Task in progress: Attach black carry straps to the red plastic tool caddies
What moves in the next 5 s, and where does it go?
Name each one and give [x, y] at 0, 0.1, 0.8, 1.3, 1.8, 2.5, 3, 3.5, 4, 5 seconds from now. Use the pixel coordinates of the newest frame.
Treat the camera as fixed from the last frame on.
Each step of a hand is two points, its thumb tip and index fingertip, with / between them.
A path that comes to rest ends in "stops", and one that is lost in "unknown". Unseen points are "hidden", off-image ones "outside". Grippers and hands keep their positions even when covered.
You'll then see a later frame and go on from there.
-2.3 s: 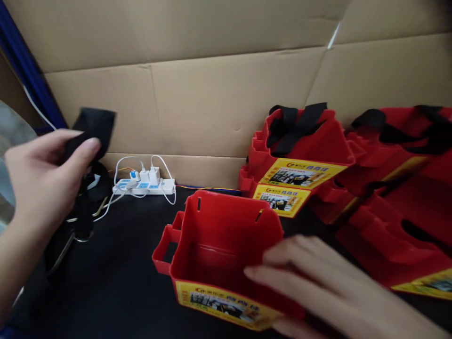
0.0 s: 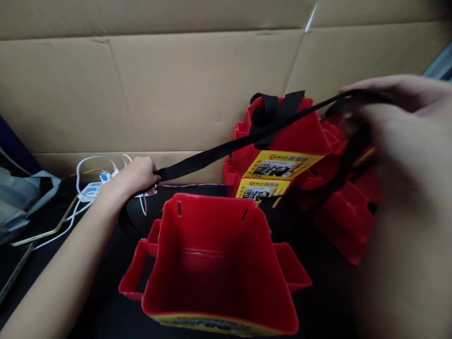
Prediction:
red plastic tool caddy: [215, 264] [215, 264] [215, 264] [215, 264] [211, 268] [213, 270] [218, 277] [220, 281] [222, 275] [222, 280]
black strap with metal rings: [237, 144] [254, 154] [219, 144] [240, 159] [241, 195] [233, 195] [234, 197] [230, 198] [229, 192] [231, 194]
left hand: [162, 178]/[158, 185] [170, 182]/[169, 180] [173, 147]/[166, 147] [195, 170]/[190, 149] [218, 205]/[228, 213] [220, 205]/[226, 215] [225, 212]/[237, 222] [229, 215]/[238, 226] [228, 212]/[236, 219] [230, 212]/[241, 218]
right hand: [357, 105]/[346, 84] [365, 96]/[351, 77] [269, 151]/[255, 137] [286, 178]/[264, 140] [246, 210]/[237, 189] [241, 216]/[235, 203] [245, 220]/[240, 206] [246, 224]/[233, 209] [249, 212]/[243, 201] [254, 215]/[247, 215]

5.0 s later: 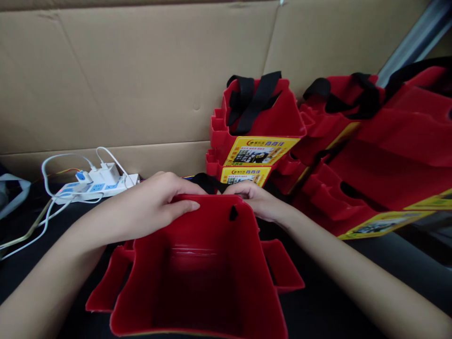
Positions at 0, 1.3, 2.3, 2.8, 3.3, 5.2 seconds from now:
red plastic tool caddy: [196, 268] [175, 234] [151, 244] [151, 247] [179, 242] [173, 218]
black strap with metal rings: [206, 183] [217, 190] [182, 177] [191, 176] [182, 175] [151, 230]
left hand: [200, 201]/[213, 206] [165, 184]/[170, 193] [158, 193]/[173, 195] [189, 173]/[199, 169] unknown
right hand: [228, 202]/[223, 202] [193, 171]/[195, 176] [200, 191]/[200, 182] [197, 176]/[197, 166] [198, 184]/[195, 181] unknown

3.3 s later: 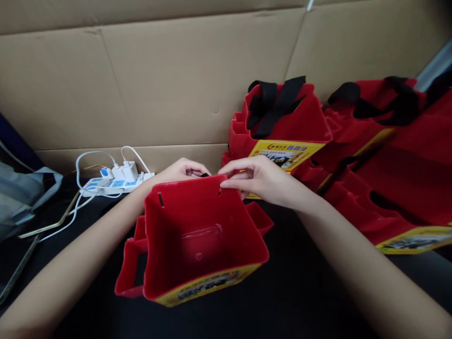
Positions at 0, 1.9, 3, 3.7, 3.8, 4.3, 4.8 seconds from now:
red plastic tool caddy: [199, 240] [194, 216] [205, 227] [208, 244] [211, 244] [207, 241] [210, 240]
black strap with metal rings: [205, 175] [193, 221] hidden [64, 248] [71, 253] [150, 298] [153, 304]
right hand: [221, 185]/[216, 181] [234, 265]/[273, 265] [216, 191]/[217, 196] [220, 189]/[199, 175] [221, 188]/[199, 177] [218, 171]/[206, 172] [211, 183]/[202, 174]

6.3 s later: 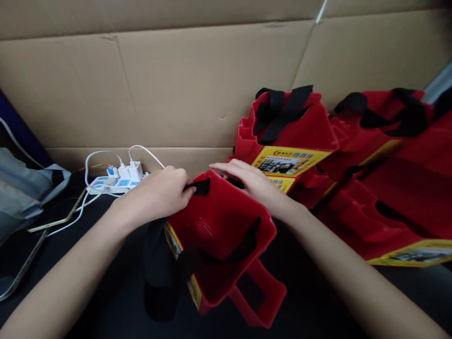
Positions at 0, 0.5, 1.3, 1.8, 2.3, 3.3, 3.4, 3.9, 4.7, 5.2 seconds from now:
red plastic tool caddy: [219, 240] [223, 240] [223, 240] [222, 257] [225, 276] [215, 271] [215, 271] [215, 271] [213, 275] [219, 288]
black strap with metal rings: [161, 273] [227, 245] [228, 235] [238, 222] [239, 230] [225, 206] [221, 211] [169, 180] [181, 207] [152, 189]
left hand: [191, 189]/[183, 200] [183, 194]/[179, 201] [189, 179]/[197, 173] [183, 199]/[183, 201] [167, 232]/[165, 232] [190, 190]/[202, 165] [210, 178]/[217, 144] [178, 148]/[178, 156] [163, 220]/[180, 207] [147, 193]/[146, 196]
right hand: [221, 180]/[211, 171] [264, 190]/[256, 181] [231, 185]/[225, 188] [220, 189]/[206, 176] [253, 181]/[252, 190] [290, 155]/[269, 150] [227, 174]/[218, 177] unknown

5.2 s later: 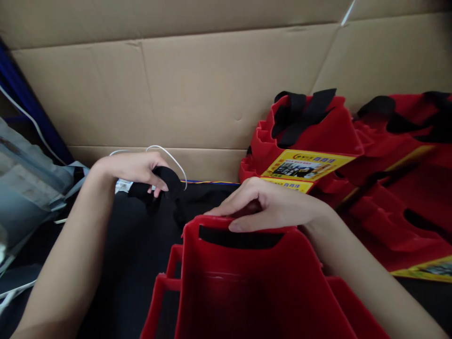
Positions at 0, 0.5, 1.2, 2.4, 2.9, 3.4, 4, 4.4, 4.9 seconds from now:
red plastic tool caddy: [247, 287] [247, 275] stops
black strap with metal rings: [173, 188] [166, 184] [215, 178] [227, 193] [223, 195] [225, 195] [225, 195] [224, 195] [221, 195]
left hand: [168, 192]/[167, 195] [186, 150]/[180, 160] [206, 144]/[208, 144] [226, 158]/[219, 168] [222, 168]/[220, 170] [227, 163]/[225, 164] [225, 167]/[215, 167] [223, 169]/[221, 159] [224, 173]/[224, 162]
right hand: [232, 226]/[203, 218] [213, 211]/[204, 209] [241, 196]/[216, 186] [234, 156]/[232, 161] [229, 162]/[228, 161] [226, 163]/[228, 160] [229, 163]/[229, 164] [232, 164]/[229, 165] [230, 166]/[222, 164]

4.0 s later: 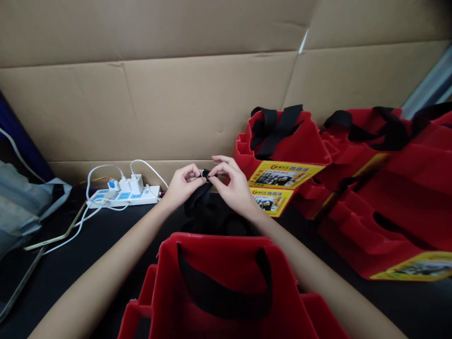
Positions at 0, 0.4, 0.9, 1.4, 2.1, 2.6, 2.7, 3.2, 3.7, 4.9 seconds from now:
black strap with metal rings: [208, 207] [208, 207] [205, 207] [211, 206] [210, 197] [212, 202] [212, 202] [208, 200] [209, 202] [194, 183]
left hand: [207, 179]/[198, 179] [206, 181]/[204, 171] [208, 184]/[208, 174] [212, 179]/[216, 178] [205, 174]/[208, 171] [210, 176]/[215, 171] [211, 178]/[216, 172] [203, 172]/[208, 168] [204, 179]/[212, 175] [194, 167]/[191, 165]
right hand: [211, 175]/[211, 176] [214, 175]/[210, 177] [212, 178]/[205, 175] [216, 174]/[209, 169] [224, 163]/[226, 158] [214, 181]/[212, 174] [214, 181]/[212, 175] [212, 180]/[208, 177] [211, 186]/[207, 183] [231, 155]/[230, 151]

